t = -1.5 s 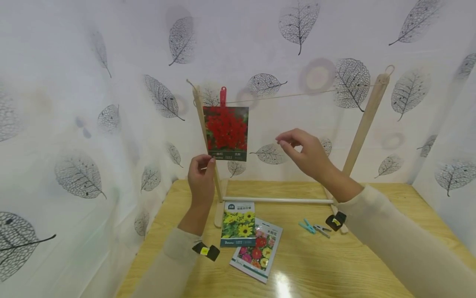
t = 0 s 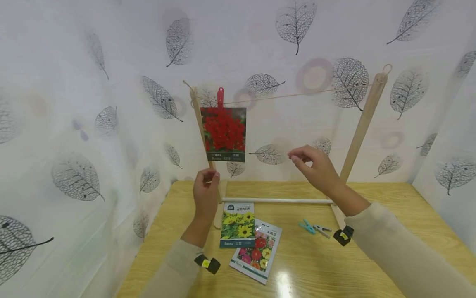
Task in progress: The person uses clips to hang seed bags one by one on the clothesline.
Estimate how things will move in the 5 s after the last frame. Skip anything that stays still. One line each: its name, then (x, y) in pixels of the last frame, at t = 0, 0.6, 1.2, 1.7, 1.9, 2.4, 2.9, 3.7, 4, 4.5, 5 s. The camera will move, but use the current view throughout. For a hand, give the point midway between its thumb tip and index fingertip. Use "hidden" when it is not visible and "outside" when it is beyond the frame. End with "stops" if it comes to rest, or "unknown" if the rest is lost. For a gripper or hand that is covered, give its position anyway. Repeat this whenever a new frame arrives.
left hand: (216, 173) (219, 178) (222, 185) (224, 192) (223, 195) (223, 203) (222, 210) (226, 219) (227, 222) (228, 229) (234, 237)
right hand: (291, 156) (293, 166) (297, 176) (297, 187) (297, 190) (297, 199) (300, 208) (303, 216) (303, 219) (301, 224) (301, 226)

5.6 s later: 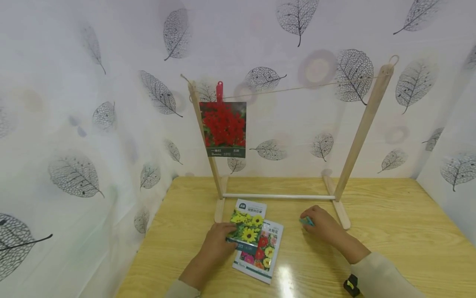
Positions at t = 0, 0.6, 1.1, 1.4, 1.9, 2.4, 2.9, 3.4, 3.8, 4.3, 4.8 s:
left hand: (236, 237) (240, 236) (238, 228) (237, 228) (235, 231) (235, 232) (239, 229) stops

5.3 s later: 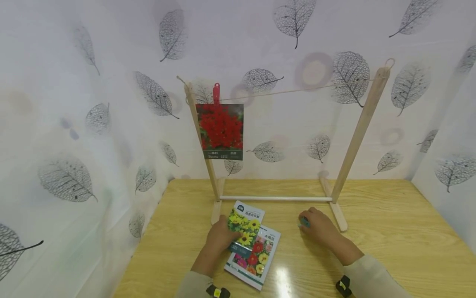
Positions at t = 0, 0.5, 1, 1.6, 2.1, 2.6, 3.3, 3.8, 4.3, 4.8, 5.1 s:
yellow sunflower seed bag: (244, 228) (245, 228) (246, 226) (248, 223) (249, 222) (247, 216) (249, 213) stops
left hand: (234, 228) (235, 226) (237, 223) (238, 220) (237, 219) (236, 215) (237, 211) (237, 207) stops

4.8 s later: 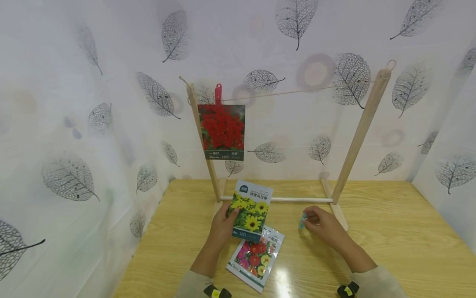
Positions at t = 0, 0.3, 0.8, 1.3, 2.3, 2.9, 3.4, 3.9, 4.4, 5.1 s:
yellow sunflower seed bag: (250, 211) (250, 211) (250, 211) (249, 210) (249, 209) (250, 208) (249, 208) (248, 205) (248, 204) (248, 200)
light blue clip: (303, 221) (302, 219) (303, 218) (303, 216) (300, 210) (300, 208) (300, 206) (303, 203) (303, 202) (303, 197)
right hand: (303, 218) (303, 217) (304, 215) (304, 214) (301, 210) (302, 206) (302, 204) (305, 201) (305, 199) (305, 195)

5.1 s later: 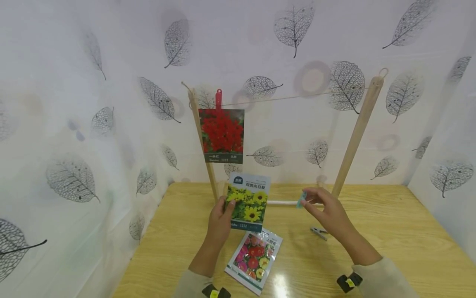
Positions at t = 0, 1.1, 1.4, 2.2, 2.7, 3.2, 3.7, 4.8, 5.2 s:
yellow sunflower seed bag: (247, 202) (247, 198) (247, 197) (247, 193) (249, 191) (249, 188) (250, 185) (250, 177) (251, 175)
light blue clip: (301, 199) (302, 193) (301, 190) (297, 182) (295, 178) (294, 173) (293, 169) (290, 160) (289, 156)
left hand: (234, 200) (234, 195) (233, 195) (233, 193) (234, 192) (236, 189) (236, 186) (236, 177) (238, 174)
right hand: (303, 198) (303, 190) (301, 187) (298, 179) (295, 175) (294, 171) (293, 166) (289, 157) (290, 152)

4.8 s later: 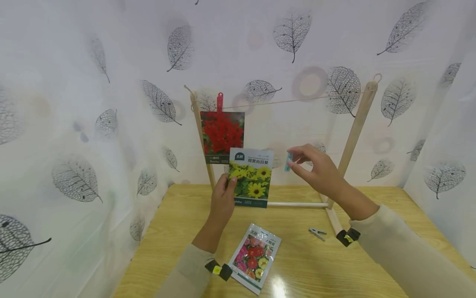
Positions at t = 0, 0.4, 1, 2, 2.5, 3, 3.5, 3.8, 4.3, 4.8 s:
yellow sunflower seed bag: (250, 178) (251, 175) (252, 171) (250, 163) (252, 159) (253, 155) (252, 151) (251, 148) stops
light blue clip: (289, 161) (288, 157) (288, 149) (280, 133) (277, 114) (272, 106) (268, 100) (265, 96) (262, 92) (261, 94)
left hand: (236, 178) (238, 175) (238, 171) (237, 164) (238, 160) (238, 156) (238, 153) (238, 150) stops
right hand: (288, 159) (289, 153) (289, 145) (282, 128) (279, 108) (273, 98) (270, 91) (267, 87) (264, 83) (262, 83)

